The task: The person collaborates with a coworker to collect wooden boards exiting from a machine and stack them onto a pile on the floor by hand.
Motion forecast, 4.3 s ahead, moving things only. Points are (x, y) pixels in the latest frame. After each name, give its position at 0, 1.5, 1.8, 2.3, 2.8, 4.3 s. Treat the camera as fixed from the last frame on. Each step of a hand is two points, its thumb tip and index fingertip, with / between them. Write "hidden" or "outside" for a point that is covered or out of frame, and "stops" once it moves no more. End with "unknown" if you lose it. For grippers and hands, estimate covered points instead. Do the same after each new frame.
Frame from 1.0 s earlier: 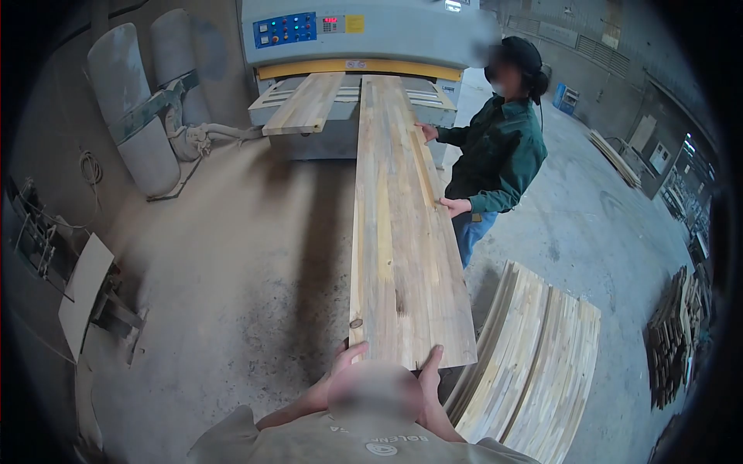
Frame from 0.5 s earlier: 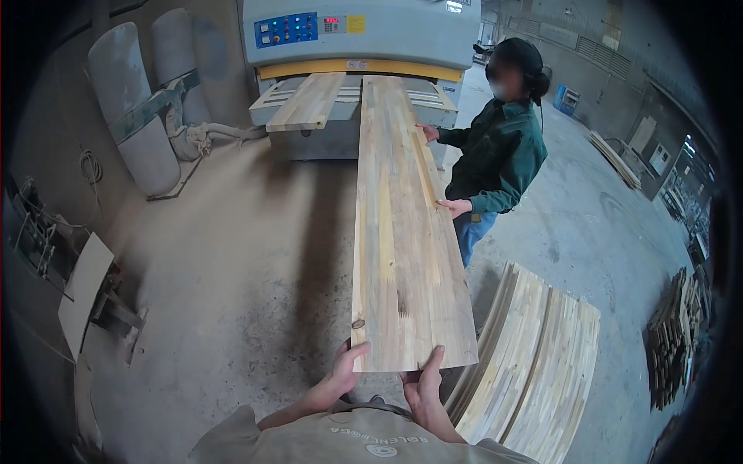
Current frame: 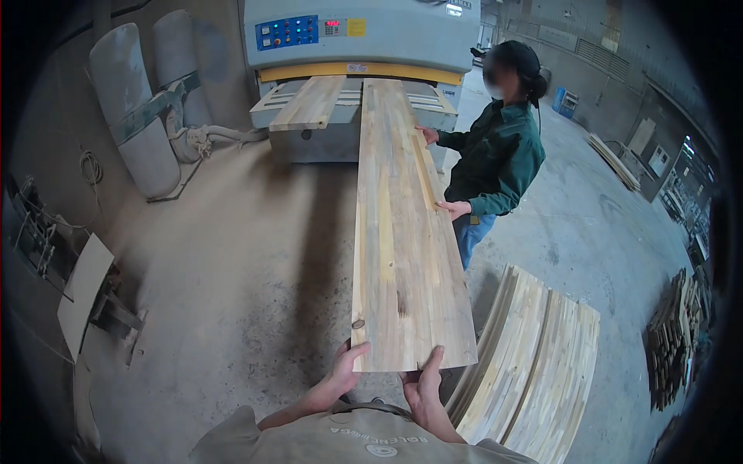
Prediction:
long laminated wooden board: (399, 200) (381, 177) (373, 181) (370, 197) (370, 209) (376, 227)
left hand: (367, 346)/(372, 335) (365, 299)/(371, 293) (368, 299)/(374, 293) (367, 309)/(372, 303) (366, 316)/(371, 312) (372, 323)/(376, 315)
right hand: (442, 348)/(424, 342) (433, 302)/(416, 298) (432, 302)/(415, 297) (430, 313)/(415, 307) (428, 320)/(412, 313) (426, 327)/(416, 316)

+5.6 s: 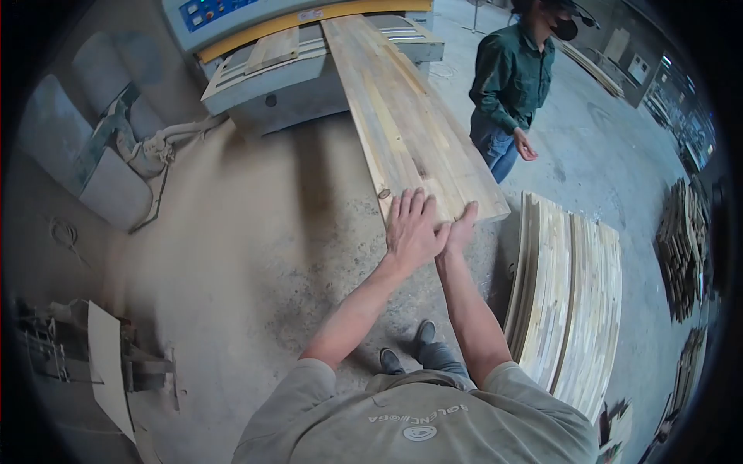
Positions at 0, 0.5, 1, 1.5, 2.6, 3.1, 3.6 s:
long laminated wooden board: (401, 116) (462, 131) (482, 130) (479, 131) hidden hidden (474, 135)
left hand: (442, 222)/(429, 196) (460, 214)/(452, 196) (457, 194)/(452, 182) (451, 185)/(444, 185) unknown
right hand: (474, 204)/(454, 197) (484, 212)/(464, 216) (507, 355)/(505, 360) (507, 405)/(502, 411) unknown

